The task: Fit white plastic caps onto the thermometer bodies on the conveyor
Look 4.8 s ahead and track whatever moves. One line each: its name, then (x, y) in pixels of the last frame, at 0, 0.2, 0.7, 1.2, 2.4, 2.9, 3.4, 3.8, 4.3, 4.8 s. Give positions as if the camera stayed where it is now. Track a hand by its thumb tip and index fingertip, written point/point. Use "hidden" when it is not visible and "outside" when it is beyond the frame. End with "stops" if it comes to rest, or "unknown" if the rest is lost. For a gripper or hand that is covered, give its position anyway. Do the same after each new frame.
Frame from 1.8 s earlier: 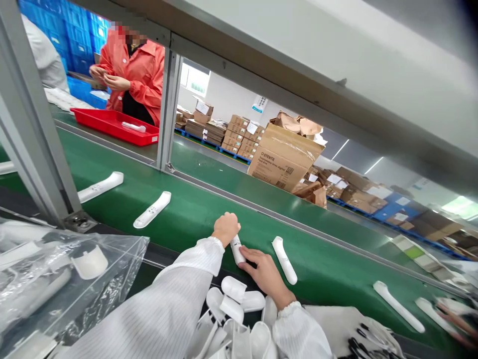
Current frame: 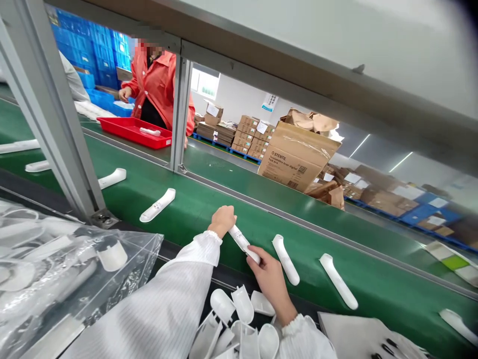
white thermometer body: (240, 238) (234, 239) (238, 244) (241, 241) (270, 252) (270, 252) (270, 252) (270, 252) (270, 252) (324, 262)
white thermometer body: (158, 204) (158, 204) (158, 204) (158, 204) hidden (224, 238) (237, 243) (250, 244) (266, 251) (303, 257)
white plastic cap: (253, 255) (250, 258) (239, 257) (244, 253) hidden hidden hidden hidden hidden hidden
white plastic cap: hidden hidden hidden hidden (244, 309) (239, 303) (244, 250) (251, 256) (262, 265) hidden
left hand: (234, 216)/(232, 216) (235, 218)/(235, 217) (244, 224)/(243, 221) (247, 226)/(243, 225) (223, 214)/(226, 209) (234, 218)/(232, 219) (243, 222)/(239, 221) (251, 225)/(247, 224) (262, 228)/(257, 228) (265, 225)/(258, 218)
right hand: (249, 257)/(246, 248) (256, 254)/(251, 246) (244, 267)/(238, 249) (245, 266)/(235, 256) (243, 292)/(238, 286) (246, 304)/(235, 282) (249, 257)/(242, 240) (254, 262)/(249, 246) (265, 272)/(261, 255) (319, 267)/(321, 256)

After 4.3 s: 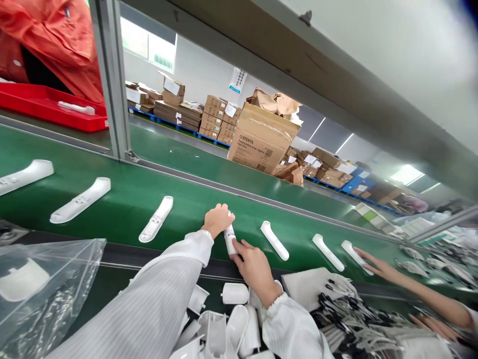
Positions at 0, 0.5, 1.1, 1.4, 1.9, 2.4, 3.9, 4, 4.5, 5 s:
white thermometer body: (274, 240) (280, 234) (278, 226) (289, 233) (348, 257) stops
white thermometer body: (230, 236) (349, 265) stops
white thermometer body: (156, 218) (156, 218) (193, 219) (203, 228) (214, 229) (224, 232) (279, 239) (280, 243) stops
white thermometer body: (81, 199) (81, 199) (81, 199) (81, 199) (81, 199) (81, 199) (81, 199) (203, 231) (216, 233) (219, 235)
white plastic cap: hidden hidden hidden hidden (251, 255) (228, 242) (260, 242) hidden hidden hidden
left hand: (232, 214)/(227, 214) (234, 210)/(227, 204) (203, 209)/(201, 206) (210, 210)/(207, 209) (220, 211)/(215, 211) (226, 213)/(224, 213) (242, 209)/(237, 203) (229, 207)/(224, 198) (219, 214)/(214, 213) (220, 213)/(216, 213)
right hand: (235, 254)/(231, 239) (283, 239)/(285, 229) (274, 239)/(273, 225) (280, 235)/(281, 229) (255, 252)/(244, 243) (231, 250)/(226, 237) (264, 243)/(266, 238) (270, 247)/(276, 252) (276, 252)/(278, 256) (239, 250)/(237, 238)

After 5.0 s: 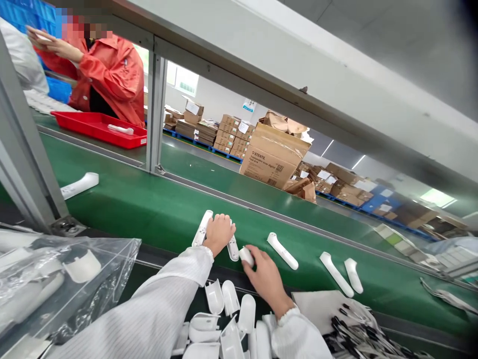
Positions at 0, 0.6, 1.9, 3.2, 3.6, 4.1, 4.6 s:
white thermometer body: (232, 244) (250, 247) (300, 266) stops
white thermometer body: (202, 227) (202, 227) (242, 250) (317, 267) stops
white thermometer body: (79, 185) (79, 185) (79, 185) (146, 235) (208, 239) (222, 248) (229, 242)
white plastic cap: hidden hidden hidden (233, 265) (235, 253) (229, 262) (235, 258)
left hand: (234, 223)/(229, 223) (245, 228)/(240, 228) (237, 227)/(232, 226) (175, 211)/(173, 206) (208, 218)/(204, 218) (223, 223)/(218, 223) (233, 227)/(226, 227)
right hand: (250, 261)/(248, 249) (246, 261)/(243, 248) (242, 265)/(236, 254) (239, 261)/(234, 254) (239, 254)/(236, 248) (232, 262)/(229, 251) (238, 263)/(233, 251)

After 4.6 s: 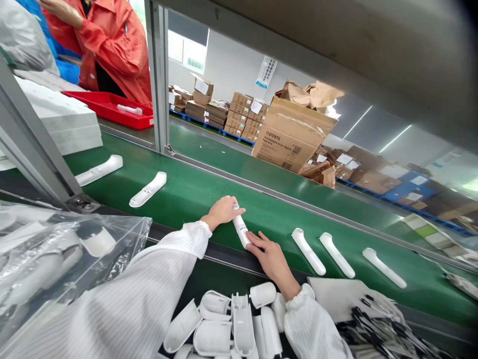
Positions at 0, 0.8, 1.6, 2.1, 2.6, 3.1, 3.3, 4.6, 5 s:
white thermometer body: (240, 225) (343, 260) stops
white thermometer body: (148, 189) (148, 189) (209, 214) (234, 227) (244, 224) (257, 229) (275, 238) stops
white thermometer body: (99, 171) (99, 171) (99, 171) (99, 171) (99, 171) (99, 171) (99, 171) (231, 225) (244, 231)
white plastic cap: (262, 294) (264, 293) (246, 270) (260, 237) (249, 238) (261, 237) hidden hidden hidden
white plastic cap: hidden hidden hidden hidden hidden hidden hidden (237, 235) (247, 237)
left hand: (244, 209)/(236, 209) (223, 191)/(223, 188) (215, 195)/(207, 193) (240, 207)/(234, 208) (241, 206)/(233, 208) (240, 206)/(235, 204) (218, 191)/(213, 187) (237, 208)/(232, 206) (246, 214)/(242, 205)
right hand: (248, 245)/(244, 233) (255, 288)/(241, 287) (248, 263)/(250, 261) (261, 235)/(256, 229) (250, 244)/(245, 231) (262, 240)/(258, 228) (282, 246)/(277, 247) (238, 243)/(238, 227) (246, 238)/(245, 226)

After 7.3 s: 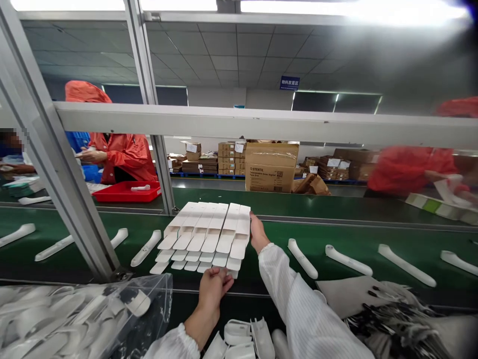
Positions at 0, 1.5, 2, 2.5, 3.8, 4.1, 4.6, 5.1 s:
white thermometer body: (146, 247) (146, 247) (146, 247) (146, 247) (220, 254) (220, 251) (229, 247) (232, 245)
white thermometer body: (118, 238) (118, 238) (118, 238) (118, 238) (118, 238) (118, 238) (118, 238) (210, 253)
white plastic cap: hidden (281, 302) (271, 285) (282, 299) (227, 267) (226, 262) (234, 255) hidden
stack of white cartons: (205, 237) (254, 237) stops
right hand: (250, 210)/(249, 211) (283, 319)/(286, 311) (267, 292)/(269, 286) (282, 309)/(277, 280) (227, 272)/(227, 266) (228, 269)/(224, 258) (237, 262)/(235, 250) (252, 320)/(252, 328)

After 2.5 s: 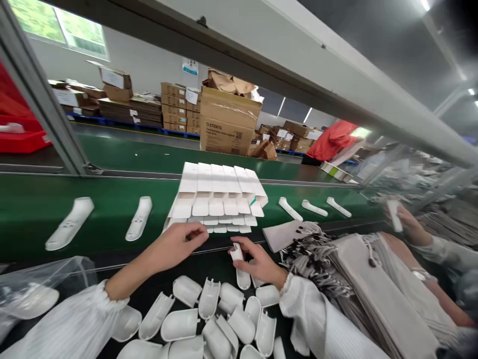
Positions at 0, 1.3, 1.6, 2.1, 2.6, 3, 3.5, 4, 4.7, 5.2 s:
white thermometer body: (139, 217) (166, 224) (166, 221) (180, 215) (183, 212) stops
white thermometer body: (69, 222) (69, 222) (69, 222) (69, 222) (128, 227) (135, 226) (141, 226) (138, 221) stops
white thermometer body: hidden (16, 233) (16, 233) (16, 233) (16, 233) (16, 233) (16, 233) (61, 225) (124, 229) (147, 225)
white plastic cap: (237, 254) (178, 235) (176, 230) (187, 222) hidden hidden hidden hidden hidden hidden
white plastic cap: hidden hidden hidden hidden (197, 288) (194, 220) (189, 229) hidden hidden hidden
white plastic cap: hidden hidden hidden hidden hidden hidden hidden (219, 270) (185, 225) (197, 222)
left hand: (211, 233)/(207, 242) (171, 207)/(166, 209) (176, 204)/(173, 206) (186, 202)/(182, 201) (176, 205)/(170, 206) (178, 202)/(172, 204) (181, 201)/(176, 202) (160, 188)/(151, 182) (173, 204)/(167, 205) (183, 204)/(177, 205)
right hand: (236, 262)/(232, 239) (178, 240)/(178, 234) (178, 237)/(174, 226) (190, 228)/(188, 217) (206, 279)/(207, 285) (198, 215)/(193, 213) (192, 233)/(185, 223) (211, 243)/(215, 249) (190, 228)/(186, 220) (200, 228)/(197, 218)

